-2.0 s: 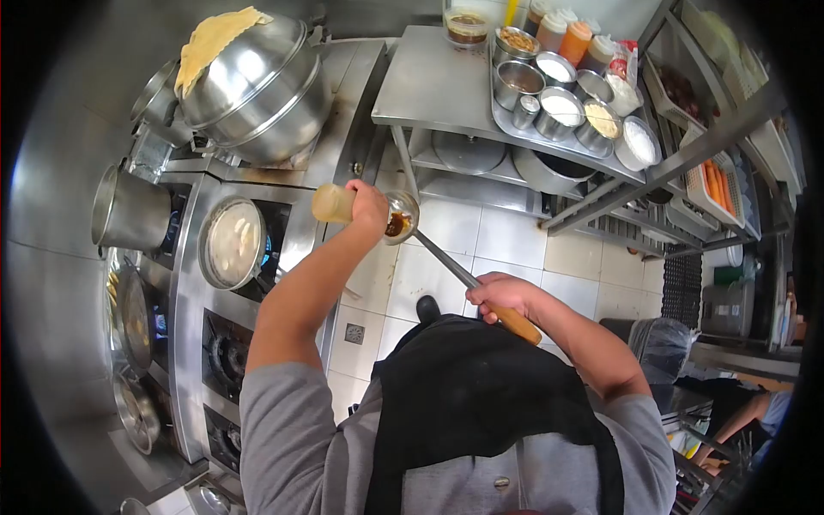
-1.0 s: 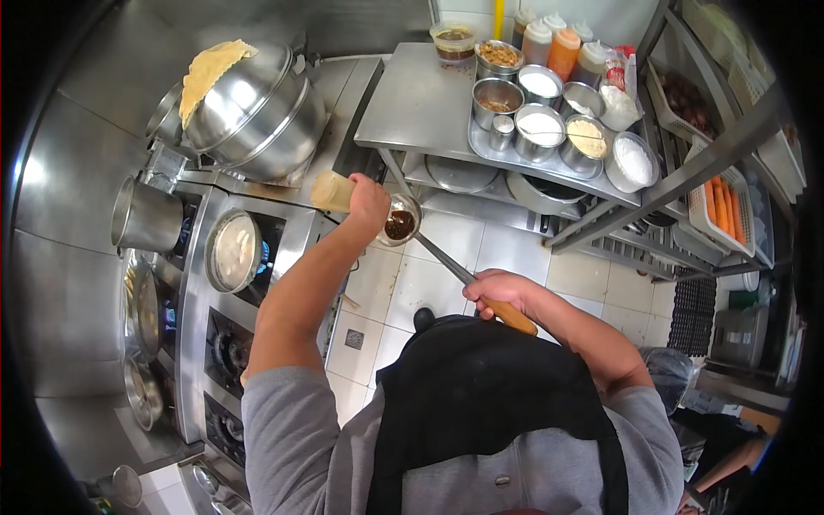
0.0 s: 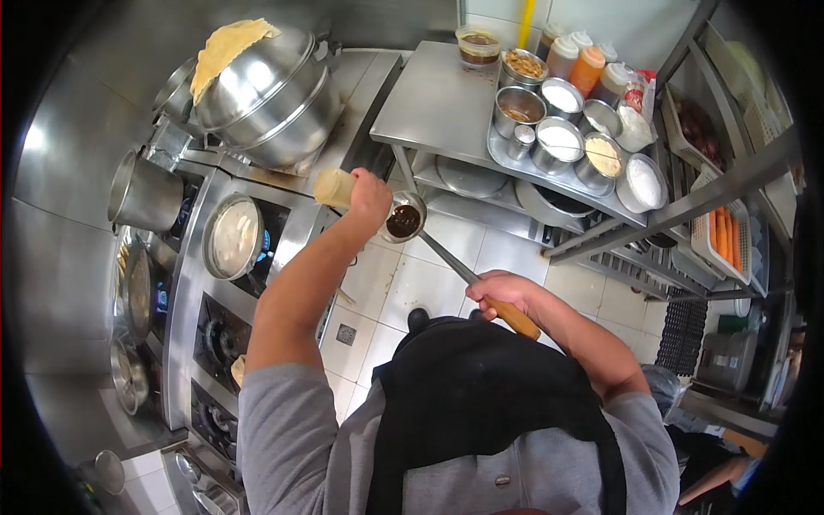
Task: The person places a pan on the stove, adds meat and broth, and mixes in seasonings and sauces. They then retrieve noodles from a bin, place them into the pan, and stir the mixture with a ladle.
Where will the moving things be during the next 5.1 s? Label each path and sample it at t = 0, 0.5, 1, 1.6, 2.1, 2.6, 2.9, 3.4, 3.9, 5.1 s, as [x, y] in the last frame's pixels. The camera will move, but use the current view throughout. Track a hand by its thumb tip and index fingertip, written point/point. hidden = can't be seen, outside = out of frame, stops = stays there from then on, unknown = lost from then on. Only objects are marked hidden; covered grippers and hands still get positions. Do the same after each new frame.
steel ladle with wooden handle: [455, 264] [422, 260] [311, 237] [254, 200] [257, 222] stops
yellowish squeeze bottle of dark sauce: [342, 189] [312, 200] [245, 210] [166, 312] [176, 344] [158, 356] [166, 380] [166, 318] outside [546, 32]
left hand: [378, 201]/[375, 195] [346, 204]/[345, 200] [250, 234]/[237, 206] [147, 321]/[156, 295] [160, 358]/[167, 326] [145, 373]/[151, 321] [163, 379]/[149, 344] [189, 324]/[165, 282] [349, 175]/[320, 125] unknown
right hand: [472, 298]/[474, 293] [439, 293]/[444, 293] [343, 269]/[345, 265] [282, 205]/[285, 201] [273, 225]/[280, 221] [139, 350]/[135, 342] [153, 377]/[147, 358] [174, 331]/[160, 298] outside [549, 32]/[552, 21]

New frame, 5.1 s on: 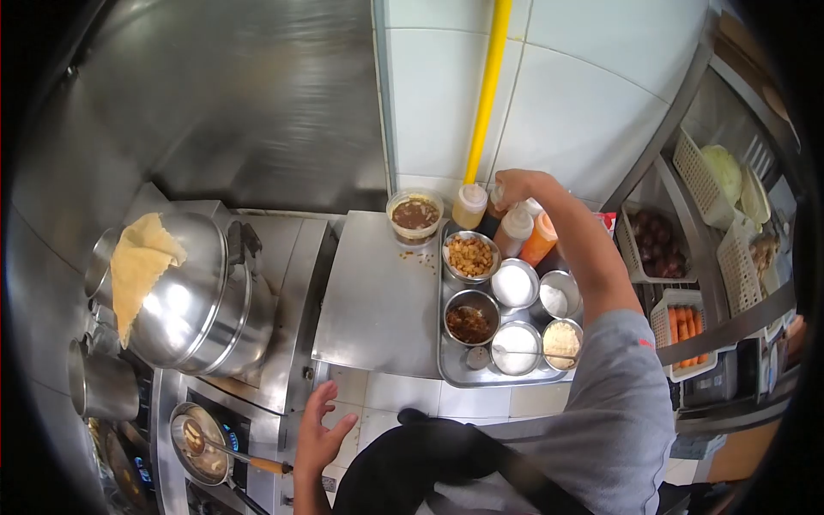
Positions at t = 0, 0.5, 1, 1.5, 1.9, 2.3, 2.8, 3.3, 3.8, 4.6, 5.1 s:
steel ladle with wooden handle: [232, 453] [232, 453] [232, 453] [224, 464] [211, 452] [216, 481] [217, 460] [219, 483] [246, 474] [224, 474] [229, 472]
dark brown squeeze bottle: hidden [503, 185] [326, 301] outside outside [190, 503] outside outside outside outside outside
right hand: [502, 210]/[502, 184] [510, 179]/[508, 160] [350, 306]/[298, 252] [246, 472]/[253, 470] [254, 459]/[248, 452] [258, 497]/[257, 489] [253, 472]/[250, 463] [266, 499]/[265, 491] [298, 480]/[290, 470] [262, 488]/[262, 483] [277, 487]/[275, 478]

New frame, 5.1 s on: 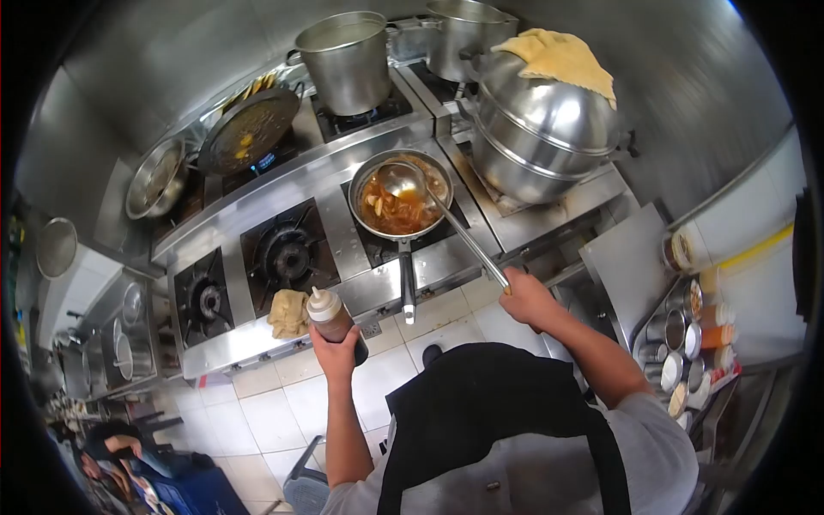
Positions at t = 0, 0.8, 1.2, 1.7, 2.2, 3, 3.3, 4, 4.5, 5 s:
steel ladle with wooden handle: [466, 238] [608, 304] [635, 263] [628, 285] [596, 275] [444, 282] [391, 311] [297, 288] [297, 329] hidden
dark brown squeeze bottle: [335, 323] [698, 267] [766, 290] hidden hidden hidden hidden hidden hidden hidden
crumpled beige rag: [288, 313] [288, 313] [288, 313] [288, 313] [288, 313] [394, 272] [330, 285] [271, 319] stops
left hand: [355, 328]/[322, 314] [704, 297]/[691, 257] [764, 304]/[769, 274] [735, 303]/[741, 282] [670, 347]/[664, 338] [418, 293]/[415, 284] [340, 313]/[334, 300] outside outside/[383, 514] unknown
right hand: [506, 292]/[510, 284] [619, 347]/[610, 342] [634, 342]/[629, 337] [637, 344]/[630, 333] [631, 348]/[623, 340] [497, 369]/[490, 353] [435, 376]/[430, 363] [307, 312]/[314, 312] [314, 392]/[310, 384] [308, 428]/[309, 422]

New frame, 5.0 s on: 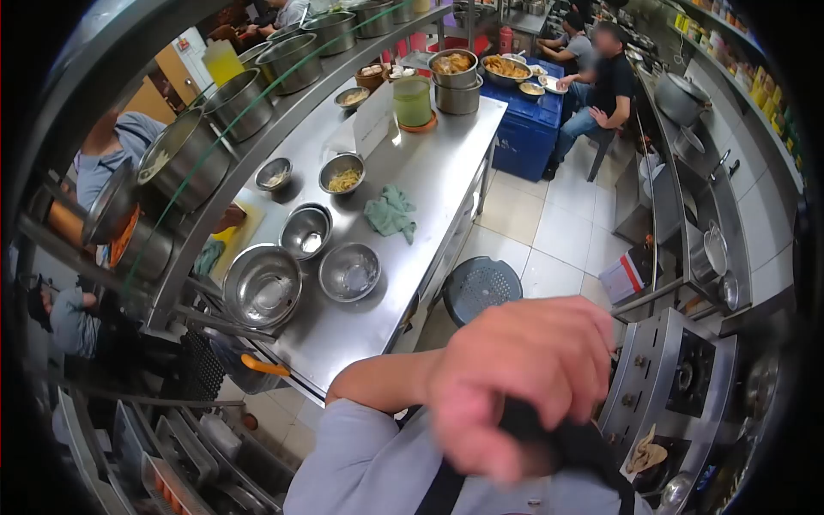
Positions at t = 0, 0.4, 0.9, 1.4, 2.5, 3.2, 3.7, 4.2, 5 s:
translucent plastic noodle bin: hidden hidden hidden hidden [427, 291] [444, 278] [454, 280] stops
gray plastic stool: [483, 290] [483, 290] [483, 290] [478, 298] [460, 356] stops
left hand: [523, 464]/[552, 409] [583, 280]/[609, 251] [472, 202]/[452, 179] [466, 209]/[451, 182] stops
right hand: [575, 421]/[575, 422] [565, 349]/[565, 350] [539, 248]/[542, 252] [495, 262]/[495, 272] [441, 261]/[435, 267] [461, 262]/[464, 270] [491, 266]/[491, 270] [502, 282]/[502, 285] [500, 313]/[500, 316]

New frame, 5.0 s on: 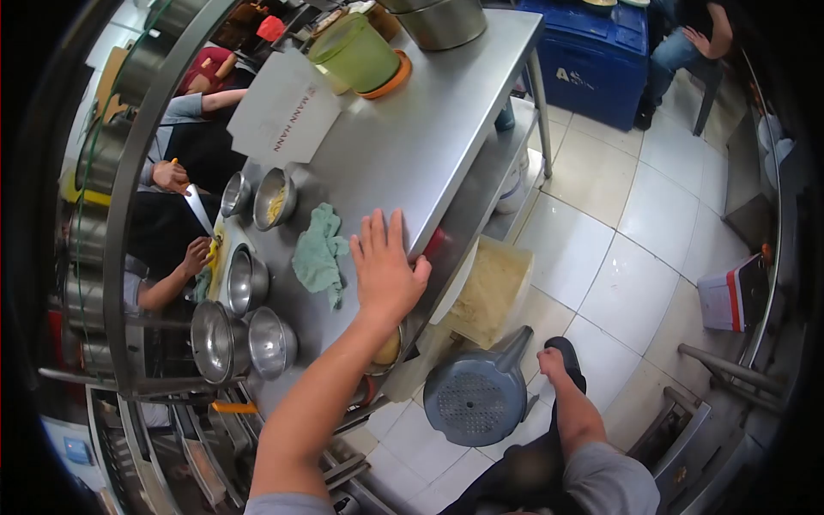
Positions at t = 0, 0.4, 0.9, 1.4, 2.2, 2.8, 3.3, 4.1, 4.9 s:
bundle of dry noodles: hidden hidden [489, 274] [482, 281] [493, 307] [496, 324] [523, 316] outside hidden
green cloth: [319, 254] [319, 254] [319, 254] [319, 254] [319, 254] [319, 254] [319, 254] [283, 309] outside
left hand: [417, 259]/[394, 212] [422, 255]/[406, 205] [418, 256]/[400, 206] [423, 254]/[401, 204] [415, 253]/[404, 202] [413, 255]/[394, 204] [410, 263]/[385, 212] [306, 351]/[311, 338] outside
right hand: [538, 352]/[538, 355] [505, 290]/[506, 287] [482, 284]/[495, 282] [479, 293]/[482, 289] [497, 310]/[491, 315] [501, 328]/[495, 328] [535, 334]/[530, 333] outside unknown

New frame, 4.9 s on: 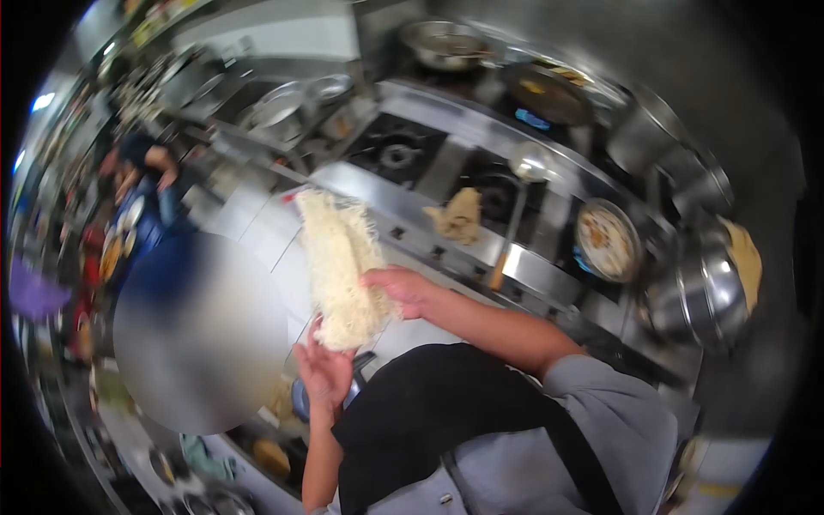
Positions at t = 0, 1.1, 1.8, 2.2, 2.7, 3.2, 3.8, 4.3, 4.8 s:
steel ladle with wooden handle: [515, 221] [515, 221] [546, 215] [679, 261] [678, 290] [662, 292] [669, 292] [678, 299] [655, 268]
bundle of dry noodles: [341, 270] [506, 214] [485, 203] [580, 213] [596, 248] [587, 255] [613, 252] [594, 243] [594, 243]
left hand: [297, 343]/[322, 316] [515, 238]/[511, 213] [499, 229]/[494, 198] [599, 226]/[598, 208] [608, 243]/[610, 217] [597, 259]/[614, 257] [634, 239]/[641, 229] [617, 211]/[617, 203] [502, 245]/[496, 238]
right hand: [362, 283]/[343, 282] [550, 227]/[531, 221] [533, 243]/[532, 249] [655, 308]/[656, 307] [664, 341]/[666, 342] [660, 346]/[662, 340] [662, 343]/[664, 337] [663, 357]/[668, 347] [652, 330]/[654, 318]

